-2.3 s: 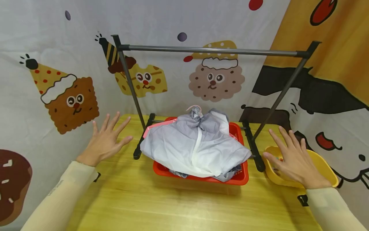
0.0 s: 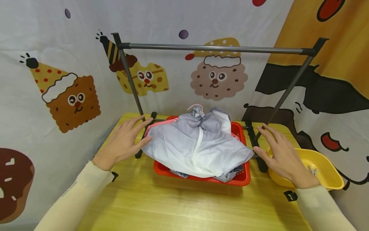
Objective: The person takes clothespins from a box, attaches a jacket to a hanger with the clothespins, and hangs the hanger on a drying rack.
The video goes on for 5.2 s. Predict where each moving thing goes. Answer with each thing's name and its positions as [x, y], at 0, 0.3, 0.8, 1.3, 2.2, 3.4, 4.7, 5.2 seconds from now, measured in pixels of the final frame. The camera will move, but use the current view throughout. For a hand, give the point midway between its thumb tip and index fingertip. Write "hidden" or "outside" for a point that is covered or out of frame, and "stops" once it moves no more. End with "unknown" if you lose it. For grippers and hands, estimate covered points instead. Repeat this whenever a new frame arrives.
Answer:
left hand: [151, 129] [155, 130] [162, 132] [162, 134] [163, 137] [160, 129] [168, 121] [168, 123]
right hand: [258, 139] [255, 139] [248, 138] [240, 138] [233, 142] [237, 139] [244, 134] [243, 134]

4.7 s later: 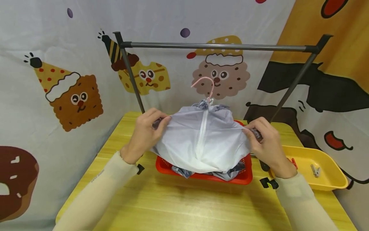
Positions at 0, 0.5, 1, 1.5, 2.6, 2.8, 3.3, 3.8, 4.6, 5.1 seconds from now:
lavender and white jacket on a pink hanger: [201, 138] [202, 139] [205, 136] [207, 133] [203, 137] stops
left hand: [170, 120] [169, 121] [169, 121] [160, 120] [186, 114] [183, 112] [180, 114] [193, 111] [192, 119] [186, 108]
right hand: [246, 132] [245, 133] [254, 127] [258, 123] [247, 126] [249, 127] [250, 128] [248, 130] [249, 131] [250, 131]

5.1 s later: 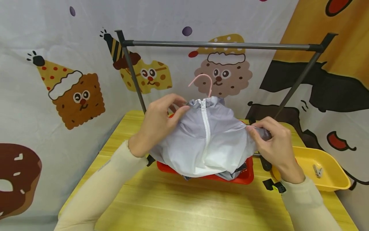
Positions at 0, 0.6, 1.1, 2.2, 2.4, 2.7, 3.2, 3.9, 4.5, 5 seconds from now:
lavender and white jacket on a pink hanger: [205, 137] [207, 134] [204, 130] [200, 130] [200, 130] [200, 131] stops
left hand: [188, 107] [166, 122] [161, 115] [157, 112] [157, 113] [157, 114] [157, 115] stops
right hand: [252, 131] [255, 127] [258, 125] [291, 138] [291, 143] [287, 152] [282, 167] [285, 169] [286, 171] [289, 168]

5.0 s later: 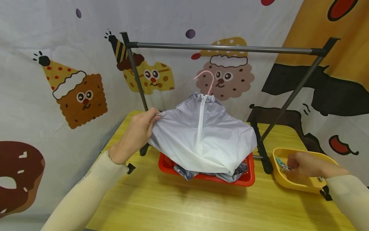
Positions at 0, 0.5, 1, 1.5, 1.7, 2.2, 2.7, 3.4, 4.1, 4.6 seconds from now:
gray clothespin: [285, 167] [288, 162] [294, 155] [292, 142] [288, 137] [275, 127] [264, 122] [255, 118] [244, 113] [235, 109]
right hand: [291, 171] [295, 166] [300, 159] [296, 146] [292, 141] [282, 130] [271, 126] [261, 121] [248, 115] [241, 112]

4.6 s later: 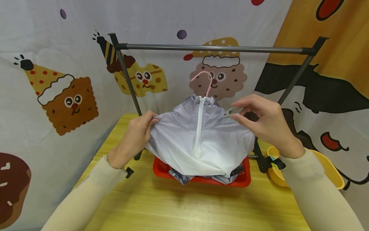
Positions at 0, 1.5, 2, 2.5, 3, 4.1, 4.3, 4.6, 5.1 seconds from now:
gray clothespin: [229, 112] [212, 106] [204, 105] [194, 105] [190, 106] [175, 110] [174, 111] [174, 113] [174, 116]
right hand: [235, 114] [216, 106] [209, 104] [197, 104] [193, 105] [177, 104] [175, 104] [173, 105] [173, 109]

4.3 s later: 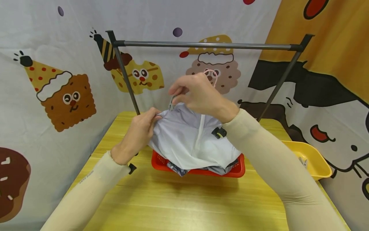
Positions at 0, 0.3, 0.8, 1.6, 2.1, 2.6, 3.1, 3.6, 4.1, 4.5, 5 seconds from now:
gray clothespin: [171, 105] [171, 107] [171, 110] [170, 113] [171, 115] [169, 115] [168, 114] [166, 110] [164, 110] stops
right hand: [172, 98] [170, 99] [170, 103] [168, 105] [167, 107] [164, 108] [164, 108] [171, 108] [181, 113] [188, 118] [201, 121]

